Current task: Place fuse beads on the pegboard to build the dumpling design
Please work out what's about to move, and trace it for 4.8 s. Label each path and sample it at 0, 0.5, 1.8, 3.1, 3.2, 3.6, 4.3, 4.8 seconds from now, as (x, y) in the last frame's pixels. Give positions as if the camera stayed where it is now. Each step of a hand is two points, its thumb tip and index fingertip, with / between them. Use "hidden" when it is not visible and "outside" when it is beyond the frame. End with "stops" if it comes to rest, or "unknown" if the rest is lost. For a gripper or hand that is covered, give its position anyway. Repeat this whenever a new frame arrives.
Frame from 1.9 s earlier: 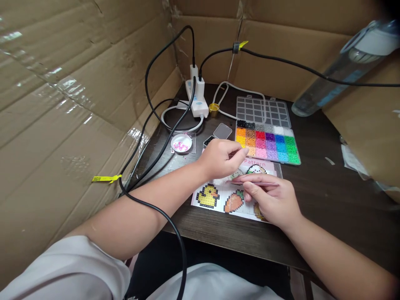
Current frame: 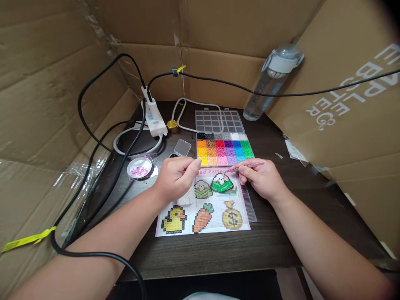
pink tweezers: (244, 168) (244, 168) (239, 167) (241, 174) (241, 174) (241, 174) (253, 163) (242, 166)
left hand: (200, 161)/(197, 178) (200, 162)/(197, 178) (205, 172)/(204, 169) (218, 183)/(219, 183) (218, 183)/(220, 183) (218, 183)/(220, 184) (207, 176)/(211, 173) (196, 165)/(199, 164)
right hand: (237, 167)/(232, 169) (235, 168)/(230, 170) (241, 166)/(236, 166) (243, 172)/(240, 173) (242, 172)/(239, 173) (241, 172)/(238, 173) (251, 163)/(247, 162) (237, 166)/(232, 168)

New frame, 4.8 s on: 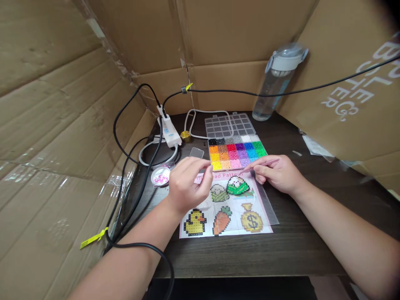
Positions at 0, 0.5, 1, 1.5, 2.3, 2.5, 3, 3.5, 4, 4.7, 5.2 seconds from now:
pink tweezers: (256, 167) (256, 168) (256, 168) (256, 168) (256, 168) (256, 168) (257, 166) (265, 154) (264, 159) (260, 166) (254, 167)
left hand: (210, 169)/(214, 168) (211, 170)/(215, 169) (212, 169)/(214, 168) (213, 169)/(214, 169) (213, 170)/(215, 169) (213, 170)/(214, 169) (212, 168)/(213, 168) (210, 169)/(211, 172) (206, 173)/(210, 176) (208, 180)/(211, 184) (209, 180)/(210, 184)
right hand: (252, 167)/(246, 169) (249, 170)/(244, 171) (250, 170)/(244, 172) (250, 170)/(244, 172) (250, 170)/(244, 172) (250, 170)/(244, 172) (252, 167)/(246, 167) (268, 149)/(267, 152) (262, 159)/(269, 159) (259, 165)/(256, 161) (249, 168)/(247, 166)

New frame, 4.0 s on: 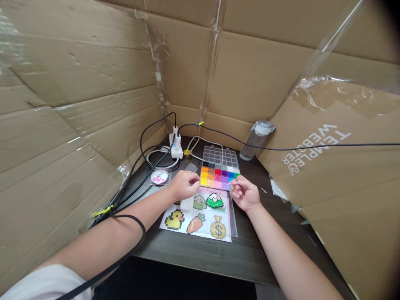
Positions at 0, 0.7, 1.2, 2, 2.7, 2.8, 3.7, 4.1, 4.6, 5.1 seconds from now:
pink tweezers: (238, 183) (234, 188) (230, 186) (235, 185) (231, 184) (231, 183) (233, 183) (233, 184) (218, 207) (209, 209)
left hand: (197, 183)/(199, 186) (196, 189)/(197, 193) (197, 189)/(196, 193) (198, 190)/(196, 194) (198, 191)/(196, 195) (198, 191)/(196, 195) (199, 191)/(197, 195) (200, 191)/(198, 195) (203, 191)/(199, 197) (205, 193)/(199, 199)
right hand: (236, 182)/(241, 185) (233, 187)/(233, 184) (226, 186)/(226, 184) (227, 184)/(229, 181) (228, 182)/(230, 180) (228, 183)/(230, 180) (225, 184)/(229, 179) (226, 185)/(231, 181) (207, 210)/(207, 207) (204, 213)/(203, 210)

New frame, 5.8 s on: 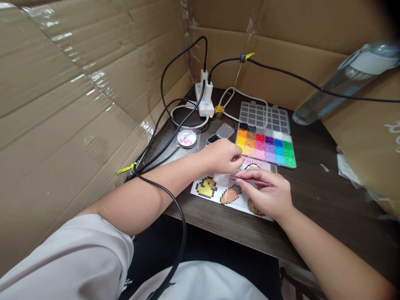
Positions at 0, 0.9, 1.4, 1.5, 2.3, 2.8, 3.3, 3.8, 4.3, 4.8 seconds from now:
pink tweezers: (246, 179) (244, 179) (244, 179) (244, 179) (244, 179) (245, 180) (244, 180) (244, 179) (273, 160) (273, 160)
left hand: (241, 160)/(232, 166) (240, 160)/(232, 166) (240, 159)/(232, 166) (240, 159)/(232, 165) (240, 159)/(232, 165) (241, 160)/(232, 166) (241, 160)/(232, 165) (241, 160)/(232, 165) (247, 149)/(245, 152) (255, 161)/(256, 159)
right hand: (239, 182)/(238, 179) (237, 181)/(236, 180) (237, 181)/(237, 180) (237, 180)/(236, 179) (236, 181)/(237, 180) (237, 181)/(238, 180) (236, 182)/(236, 180) (237, 182)/(239, 179) (270, 162)/(277, 160) (272, 160)/(278, 158)

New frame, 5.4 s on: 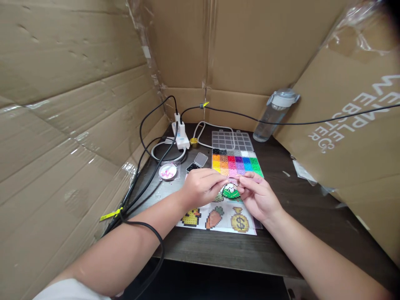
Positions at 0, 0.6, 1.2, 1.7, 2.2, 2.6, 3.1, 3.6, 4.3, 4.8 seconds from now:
pink tweezers: (241, 179) (243, 178) (242, 179) (254, 178) (254, 179) (253, 179) (253, 179) (253, 180) (250, 178) (226, 200)
left hand: (228, 182)/(228, 182) (228, 181)/(229, 181) (228, 184)/(228, 181) (220, 174)/(220, 174) (221, 175)/(220, 174) (222, 175)/(221, 175) (221, 175)/(221, 176) (222, 175)/(221, 176) (215, 168)/(209, 181) (217, 178)/(213, 185)
right hand: (240, 179)/(246, 176) (241, 178)/(246, 176) (241, 178)/(247, 175) (248, 181)/(251, 179) (247, 182)/(252, 179) (246, 184)/(250, 181) (245, 184)/(250, 181) (246, 184)/(250, 181) (249, 181)/(248, 177) (220, 203)/(217, 204)

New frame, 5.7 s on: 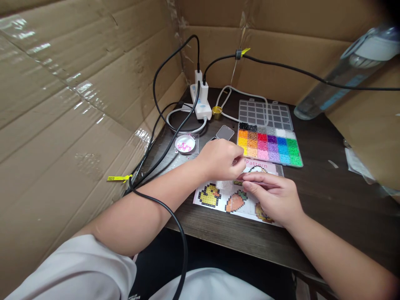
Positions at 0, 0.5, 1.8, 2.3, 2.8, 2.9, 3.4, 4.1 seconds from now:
pink tweezers: (252, 182) (252, 182) (253, 182) (308, 163) (294, 171) stops
right hand: (243, 183)/(242, 180) (243, 183)/(241, 180) (243, 182)/(241, 180) (298, 165)/(298, 160) (287, 171)/(283, 169) (287, 171)/(283, 168) (283, 170)/(278, 168) (282, 171)/(278, 169)

